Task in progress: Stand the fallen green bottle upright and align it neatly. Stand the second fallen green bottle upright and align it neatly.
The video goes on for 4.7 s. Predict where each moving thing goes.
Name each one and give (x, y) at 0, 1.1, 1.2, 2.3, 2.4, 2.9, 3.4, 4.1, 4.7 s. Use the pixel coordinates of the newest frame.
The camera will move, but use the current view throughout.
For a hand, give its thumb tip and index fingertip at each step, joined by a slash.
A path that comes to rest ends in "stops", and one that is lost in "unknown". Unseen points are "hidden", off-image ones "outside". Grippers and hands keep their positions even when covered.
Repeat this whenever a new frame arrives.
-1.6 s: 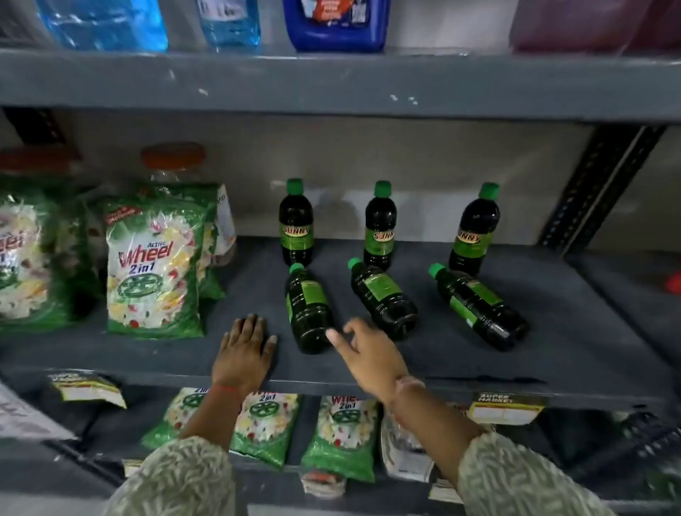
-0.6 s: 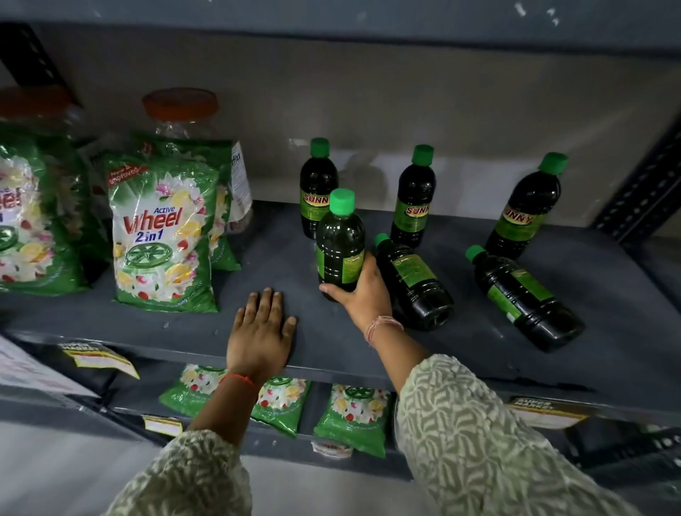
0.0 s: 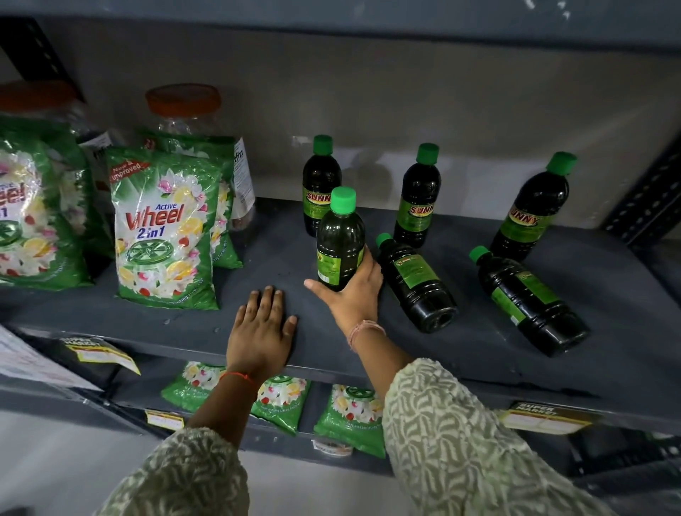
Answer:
dark green Sunny bottle: (340, 243) (342, 246) (342, 245) (323, 303) stops
dark green Sunny bottle: (417, 282) (417, 282) (417, 282) (417, 282) (417, 282) (403, 275) (415, 259) (403, 258) (402, 261)
right hand: (306, 282)/(361, 247) (336, 292)/(356, 259) (336, 293)/(357, 258) (309, 364)/(343, 315) (316, 362)/(362, 308) (383, 285)/(408, 287) (385, 303)/(432, 266) (382, 305)/(407, 273) (393, 318)/(412, 285)

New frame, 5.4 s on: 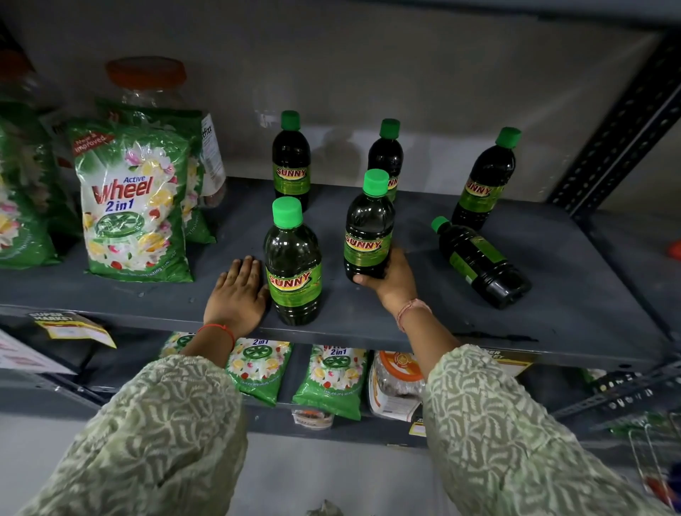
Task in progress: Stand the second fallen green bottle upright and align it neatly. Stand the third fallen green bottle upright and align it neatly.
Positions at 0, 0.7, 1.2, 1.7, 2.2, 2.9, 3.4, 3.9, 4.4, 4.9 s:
dark green Sunny bottle: (369, 229) (362, 266) stops
dark green Sunny bottle: (482, 263) (482, 263) (472, 254) (449, 227) (437, 225) (429, 229) (430, 227) (425, 228) (431, 275) (429, 273)
left hand: (262, 282)/(254, 256) (262, 285)/(256, 258) (262, 285)/(255, 258) (260, 286)/(255, 257) (260, 285)/(256, 257) (262, 284)/(257, 257) (263, 286)/(257, 258) (261, 284)/(257, 256) (262, 285)/(256, 257) (348, 345)/(325, 325)
right hand: (348, 280)/(374, 253) (350, 322)/(369, 289) (452, 255)/(481, 248) (411, 244)/(465, 240) (398, 263)/(448, 241) (424, 274)/(439, 249) (405, 275)/(435, 246) (404, 276)/(429, 250) (407, 325)/(430, 290) (394, 328)/(433, 293)

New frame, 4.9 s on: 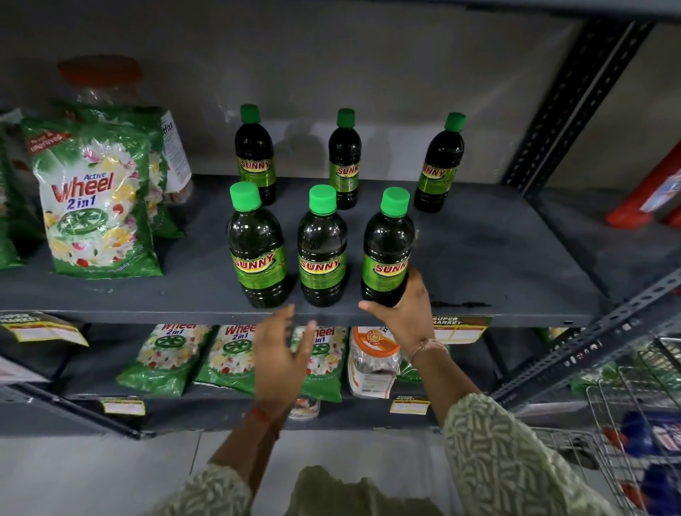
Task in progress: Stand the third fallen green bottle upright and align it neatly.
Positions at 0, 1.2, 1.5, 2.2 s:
dark green Sunny bottle: (256, 248) (256, 248) (256, 248) (241, 241)
dark green Sunny bottle: (321, 248) (358, 247) stops
dark green Sunny bottle: (387, 249) (485, 253) (485, 255) (492, 253)
left hand: (315, 320)/(294, 305) (376, 294)/(337, 280) (380, 295)/(340, 279) (277, 281)/(233, 271)
right hand: (359, 303)/(394, 269) (453, 301)/(484, 271) (452, 304)/(497, 272) (341, 299)/(369, 267)

